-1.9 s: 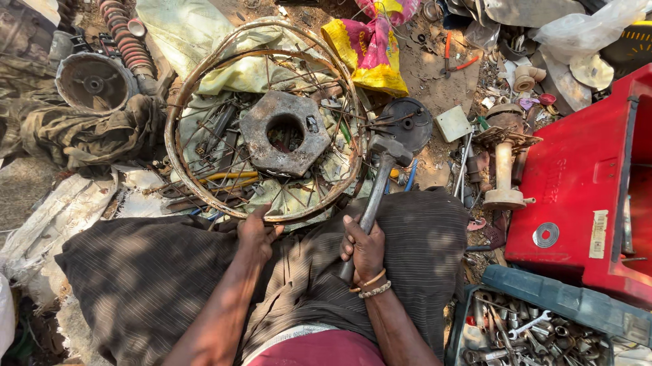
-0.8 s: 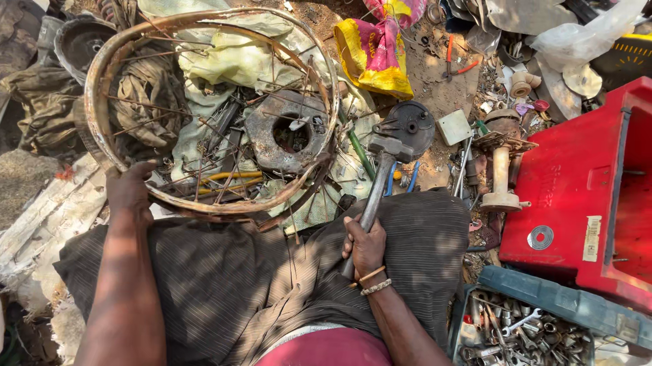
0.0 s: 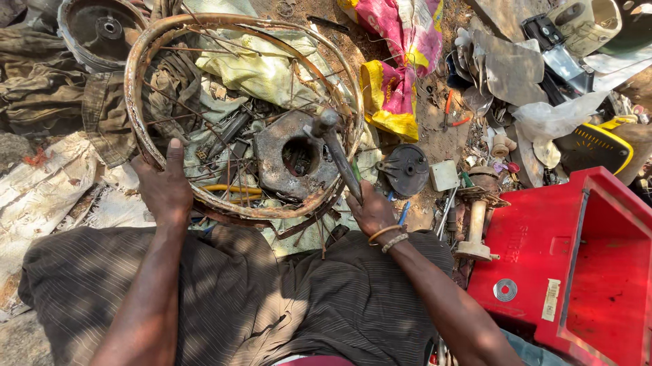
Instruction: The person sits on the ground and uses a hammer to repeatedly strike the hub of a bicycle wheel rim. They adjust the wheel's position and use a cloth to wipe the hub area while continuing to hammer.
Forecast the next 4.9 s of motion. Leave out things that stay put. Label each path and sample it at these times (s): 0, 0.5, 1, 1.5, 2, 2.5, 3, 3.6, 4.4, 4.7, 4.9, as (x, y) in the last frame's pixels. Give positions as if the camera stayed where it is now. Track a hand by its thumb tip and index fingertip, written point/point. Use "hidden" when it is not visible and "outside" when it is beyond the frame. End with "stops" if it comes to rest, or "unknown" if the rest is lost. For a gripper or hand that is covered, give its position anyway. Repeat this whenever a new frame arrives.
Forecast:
metal hammer: (339, 158) (553, 92) (401, 118) (397, 188) (386, 194) (386, 191) (386, 194) (385, 190) (387, 200) (399, 198) (401, 199)
rusty spoked wheel rims: (244, 119) (248, 122) (247, 123) (239, 118) (239, 118) (239, 118) (239, 118) (239, 118) (233, 142) (247, 149) (253, 149)
left hand: (178, 144)/(147, 157) (170, 145)/(159, 162) (162, 148)/(138, 160) (216, 130)/(210, 122) (261, 121)/(266, 119) (184, 124)/(175, 133) (195, 128)/(189, 129) (292, 227)/(287, 241) (269, 218)/(270, 240) (287, 234)/(278, 259) (297, 233)/(283, 261)
right hand: (348, 192)/(358, 195) (432, 163)/(439, 161) (387, 183)/(392, 188) (376, 232)/(382, 233) (368, 218)/(371, 220) (367, 216)/(370, 217) (367, 217)/(370, 218) (366, 210)/(370, 214) (368, 220)/(373, 222) (378, 221)/(379, 224) (385, 228)/(381, 235)

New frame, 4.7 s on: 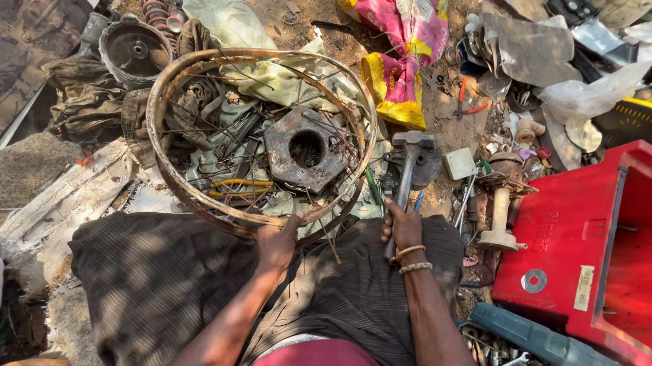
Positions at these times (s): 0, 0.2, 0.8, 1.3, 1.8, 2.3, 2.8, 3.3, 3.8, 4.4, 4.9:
metal hammer: (406, 178) (406, 177) (330, 138) (365, 149) (387, 183) (401, 202) (376, 140) (360, 125) (395, 164) (407, 179) (407, 175)
rusty spoked wheel rims: (262, 142) (268, 143) (278, 148) (274, 148) (276, 145) (276, 145) (266, 145) (273, 143) stops
left hand: (301, 216)/(294, 240) (311, 218)/(300, 245) (324, 232)/(317, 259) (328, 233)/(320, 261) (342, 231)/(344, 240) (321, 125)/(321, 127) (204, 153)/(192, 155) (192, 134)/(186, 142) (274, 160)/(269, 162) (328, 129)/(324, 137) (320, 129)/(315, 134)
right hand: (386, 201)/(388, 205) (392, 205)/(389, 213) (330, 174)/(339, 183) (361, 195)/(365, 202) (381, 225)/(383, 231) (395, 241)/(395, 246) (378, 187)/(382, 192) (367, 163)/(377, 171) (392, 192)/(387, 204) (399, 188)/(391, 197) (400, 184)/(390, 192)

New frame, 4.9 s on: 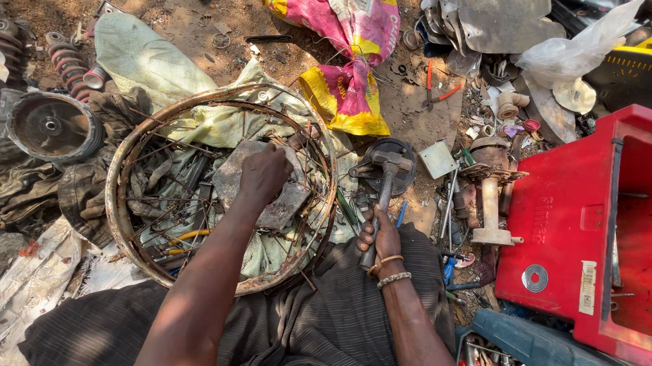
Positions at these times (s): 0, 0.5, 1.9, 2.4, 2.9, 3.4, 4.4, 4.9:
metal hammer: (385, 195) (388, 195) (391, 201) (385, 193) (390, 186) (388, 181) (324, 211) (281, 213)
thin rusty spoke: hidden (246, 126) (226, 211) (220, 206) (217, 205) (215, 201) (224, 224) (226, 221)
left hand: (283, 162)/(279, 168) (252, 137)/(254, 149) (222, 237)/(213, 225) (204, 221)/(206, 223) (208, 225)/(210, 222) (211, 220)/(212, 219) (203, 240)/(206, 239) (207, 245)/(205, 246)
right hand: (378, 207)/(370, 217) (382, 207)/(374, 216) (387, 215)/(382, 226) (379, 209)/(376, 223) (382, 198)/(379, 213) (379, 195)/(377, 212) (323, 256)/(326, 268) (288, 262)/(302, 271)

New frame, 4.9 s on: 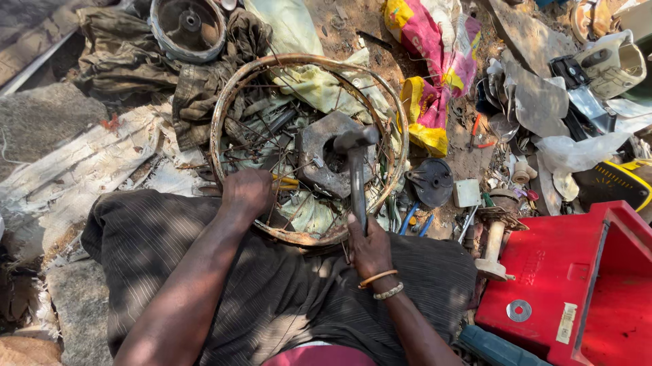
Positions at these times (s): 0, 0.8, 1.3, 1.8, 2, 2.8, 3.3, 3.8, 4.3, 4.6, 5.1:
metal hammer: (357, 178) (342, 185) (346, 182) (345, 183) (354, 184) (354, 200) (354, 209) (350, 207) (349, 216) (350, 211) (352, 197)
thin rusty spoke: (290, 171) (291, 173) (295, 174) (293, 175) (294, 182) (287, 172) (282, 154) outside outside outside outside
left hand: (266, 184)/(262, 185) (270, 194)/(267, 189) (269, 189)/(268, 192) (271, 189)/(267, 190) (268, 184)/(267, 189) (277, 187)/(271, 193) (263, 169)/(259, 171) outside outside outside outside
right hand: (350, 218)/(352, 232) (340, 216)/(347, 223) (343, 216)/(350, 222) (344, 215)/(351, 222) (350, 217)/(353, 228) (355, 233)/(349, 249) (351, 234)/(344, 252) (345, 234)/(343, 249) (342, 240)/(339, 255) (344, 237)/(343, 251) (345, 221)/(343, 230)

